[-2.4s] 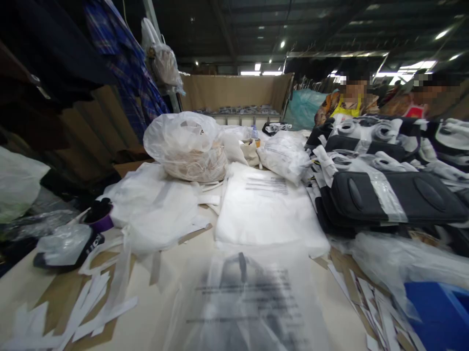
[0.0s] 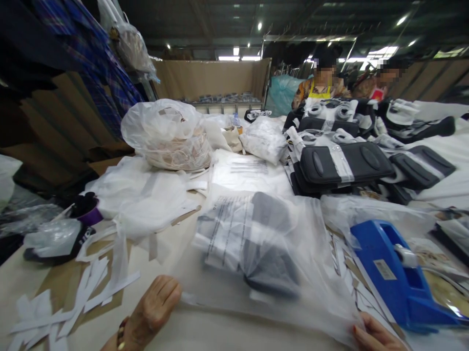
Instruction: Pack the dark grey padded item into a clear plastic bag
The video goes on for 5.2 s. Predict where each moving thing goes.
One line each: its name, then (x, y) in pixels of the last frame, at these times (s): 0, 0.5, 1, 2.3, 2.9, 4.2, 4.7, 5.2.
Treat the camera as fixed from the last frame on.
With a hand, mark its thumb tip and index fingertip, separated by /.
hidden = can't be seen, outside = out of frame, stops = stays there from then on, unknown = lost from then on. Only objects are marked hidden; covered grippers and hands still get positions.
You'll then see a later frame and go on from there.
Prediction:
dark grey padded item in clear plastic bag: (253, 249) (252, 250) (251, 251) (242, 231) (247, 231) (253, 223) (251, 226) (245, 230)
left hand: (173, 292)/(183, 293) (196, 295)/(205, 292) (192, 294)/(199, 294) (186, 182)/(189, 191) (279, 216)/(278, 191) (243, 181)/(233, 190) (251, 186)/(235, 186) (234, 203)/(212, 202)

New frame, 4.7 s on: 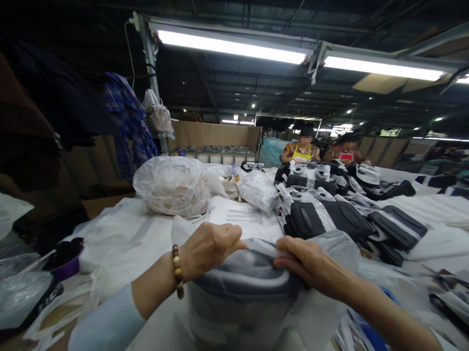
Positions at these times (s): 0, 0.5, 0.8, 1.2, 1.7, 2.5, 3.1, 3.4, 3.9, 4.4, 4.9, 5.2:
dark grey padded item in clear plastic bag: (245, 291) (239, 296) (241, 298) (239, 294) (237, 289) (239, 292) (240, 311) (255, 264) (222, 327) (223, 323) stops
left hand: (246, 246)/(232, 245) (230, 264)/(212, 263) (233, 268)/(219, 266) (222, 250)/(209, 253) (218, 235)/(213, 247) (227, 245)/(217, 251) (215, 292)/(221, 284) (201, 282)/(216, 268) outside outside outside outside
right hand: (275, 260)/(279, 261) (268, 264)/(276, 256) (273, 279)/(273, 276) (271, 252)/(277, 264) (267, 242)/(270, 253) (267, 249)/(277, 258) (272, 297)/(264, 281) (280, 285)/(256, 267) outside outside (311, 332)/(311, 344) (312, 331)/(314, 341)

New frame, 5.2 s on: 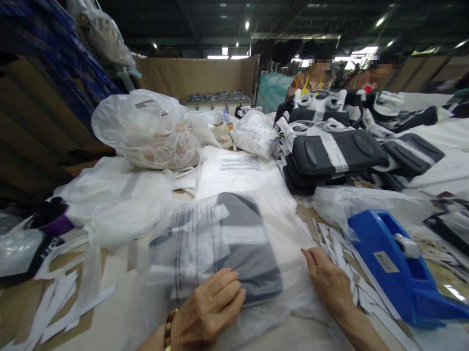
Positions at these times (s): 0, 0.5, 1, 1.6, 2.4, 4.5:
left hand: (235, 302)/(248, 295) (238, 307)/(246, 298) (234, 307)/(242, 300) (231, 314)/(240, 305) (191, 319)/(201, 314) unknown
right hand: (308, 250)/(309, 257) (257, 340)/(242, 328) (240, 348)/(230, 337) (255, 320)/(246, 320) (247, 287)/(250, 303) (348, 271)/(347, 275)

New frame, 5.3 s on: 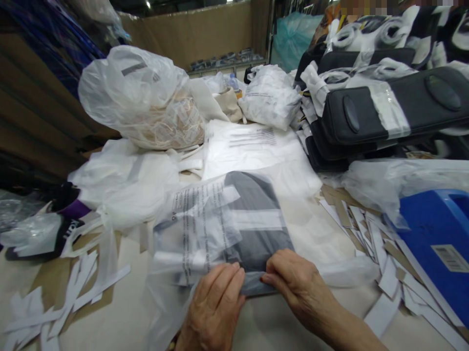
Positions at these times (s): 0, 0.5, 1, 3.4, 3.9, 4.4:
left hand: (237, 295)/(244, 276) (234, 284)/(236, 288) (238, 265)/(238, 282) (235, 319)/(247, 287) (230, 314)/(244, 286) (227, 314)/(243, 288)

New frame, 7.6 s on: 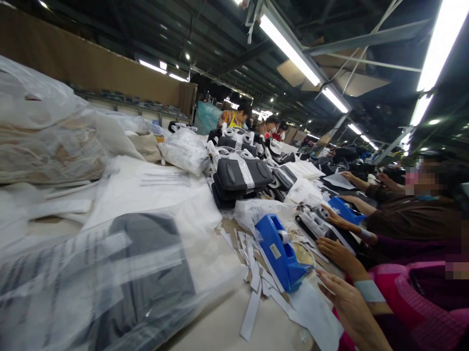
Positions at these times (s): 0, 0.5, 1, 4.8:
dark grey padded item in clear plastic bag: (110, 288) (87, 301) (45, 325) (125, 292)

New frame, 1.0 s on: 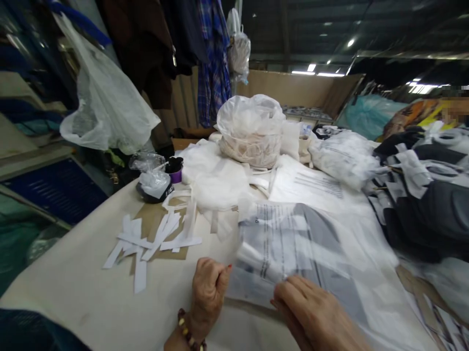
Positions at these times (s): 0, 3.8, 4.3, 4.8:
dark grey padded item in clear plastic bag: (293, 255) (293, 261) (296, 268) (302, 274)
left hand: (226, 267)/(225, 281) outside/(261, 315) outside/(220, 350) (212, 344)/(197, 315)

